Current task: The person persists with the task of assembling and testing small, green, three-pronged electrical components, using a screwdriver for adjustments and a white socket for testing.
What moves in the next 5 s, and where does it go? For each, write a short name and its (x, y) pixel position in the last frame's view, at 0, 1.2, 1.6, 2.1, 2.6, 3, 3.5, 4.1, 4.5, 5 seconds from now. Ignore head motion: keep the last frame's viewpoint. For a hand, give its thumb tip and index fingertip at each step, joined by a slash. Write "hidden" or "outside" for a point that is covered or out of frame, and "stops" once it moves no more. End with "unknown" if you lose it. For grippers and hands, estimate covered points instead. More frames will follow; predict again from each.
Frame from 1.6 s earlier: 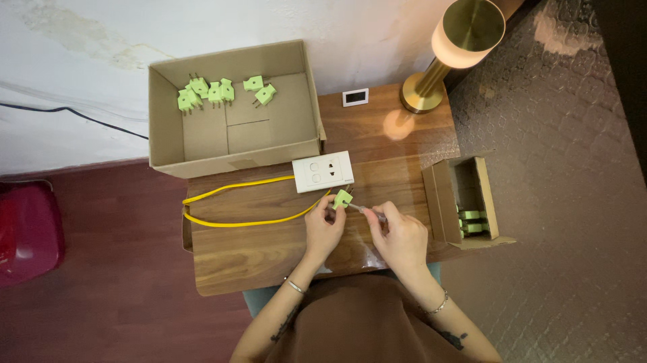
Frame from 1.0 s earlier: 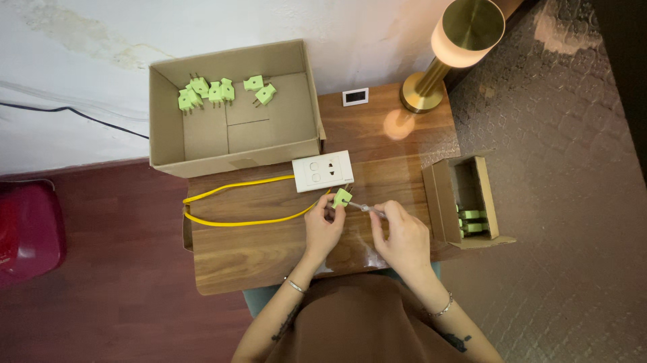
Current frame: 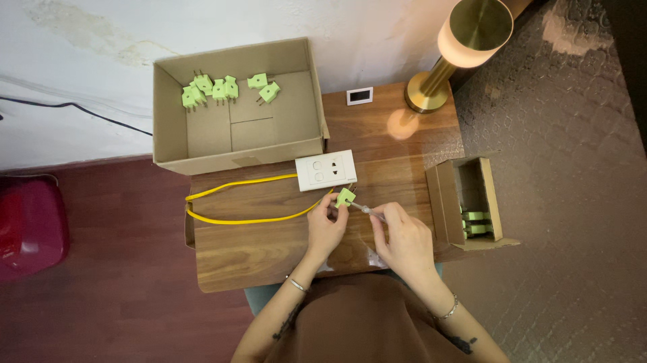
light green electrical plug: (346, 198) (346, 201) (346, 200) (345, 201) (345, 201) (345, 201) (344, 200) (336, 203) (339, 205) (424, 203)
clear-handled screwdriver: (369, 211) (368, 209) (368, 210) (366, 210) (366, 211) (368, 208) (391, 193) (380, 176) stops
left hand: (343, 206)/(344, 199) (343, 209)/(343, 200) (344, 209)/(344, 200) (343, 209)/(344, 200) (342, 210)/(343, 200) (343, 210)/(343, 200) (341, 209)/(340, 201) (339, 211)/(335, 199) (342, 211)/(336, 201) (429, 209)/(423, 196)
right hand: (373, 220)/(376, 218) (370, 215)/(376, 211) (372, 216)/(377, 214) (369, 216)/(374, 216) (365, 213)/(376, 213) (371, 211)/(380, 213) (399, 199)/(401, 196) (381, 186)/(389, 185) (385, 185)/(391, 179) (391, 191)/(392, 183)

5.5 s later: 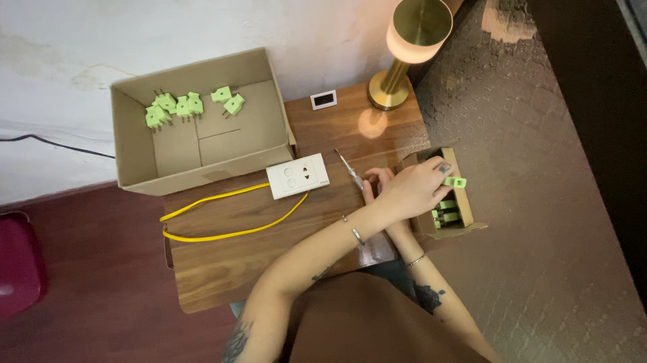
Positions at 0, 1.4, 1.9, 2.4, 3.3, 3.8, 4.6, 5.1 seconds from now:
light green electrical plug: (455, 183) (448, 205) (443, 192) stops
light green electrical plug: (234, 104) (234, 104) (234, 104) (234, 104) (235, 100) (262, 93) (320, 211) (324, 213)
left hand: (446, 191)/(444, 179) (434, 198)/(435, 197) (350, 121)/(342, 119) (222, 109)/(220, 102) (238, 112)/(227, 106) (263, 105)/(255, 94) (323, 222)/(316, 207) (328, 225)/(330, 206)

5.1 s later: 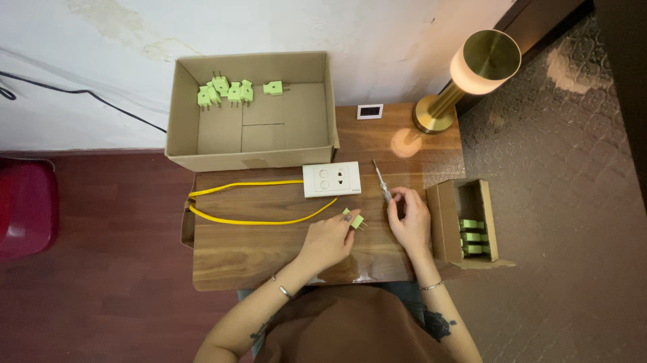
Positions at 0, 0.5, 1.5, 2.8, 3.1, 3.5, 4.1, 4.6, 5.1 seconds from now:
clear-handled screwdriver: (384, 187) (384, 186) (387, 190) (374, 207) (371, 208) (365, 210) stops
right hand: (392, 202)/(392, 192) (391, 202)/(392, 191) (387, 202)/(397, 200) (365, 207)/(372, 205) (361, 210)/(369, 204) (356, 213)/(358, 208) (368, 209)/(359, 196) (359, 212)/(370, 208) (368, 209)/(358, 198)

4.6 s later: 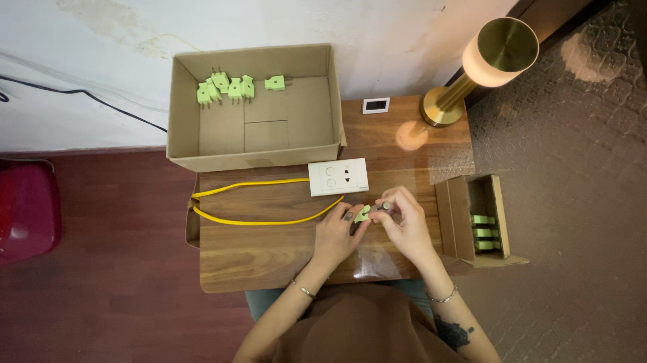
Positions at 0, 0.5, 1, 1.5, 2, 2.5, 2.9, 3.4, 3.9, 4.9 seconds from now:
right hand: (369, 212)/(379, 208) (377, 209)/(367, 199) (370, 213)/(368, 207) (365, 216)/(370, 206) (365, 219)/(368, 197) (366, 217)/(364, 211) (365, 221)/(367, 198) (374, 212)/(364, 203) (366, 216)/(364, 208) (366, 220)/(364, 197)

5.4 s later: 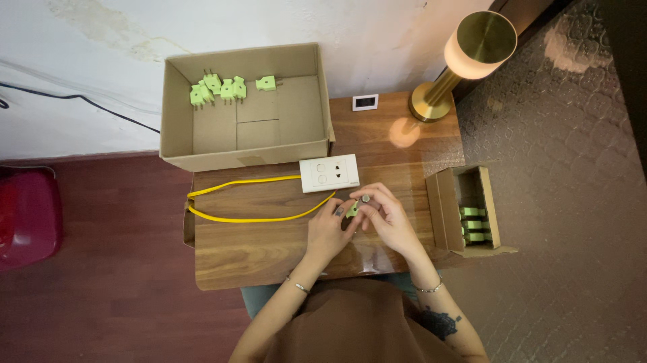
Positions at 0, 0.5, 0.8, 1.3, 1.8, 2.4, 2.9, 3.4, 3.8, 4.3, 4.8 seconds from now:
right hand: (363, 204)/(353, 196) (355, 208)/(359, 198) (364, 202)/(355, 191) (355, 209)/(355, 199) (355, 210)/(356, 190) (360, 204)/(355, 197) (354, 209)/(357, 197) (358, 206)/(351, 193) (349, 213)/(353, 202) (366, 202)/(355, 189) (353, 210)/(361, 202)

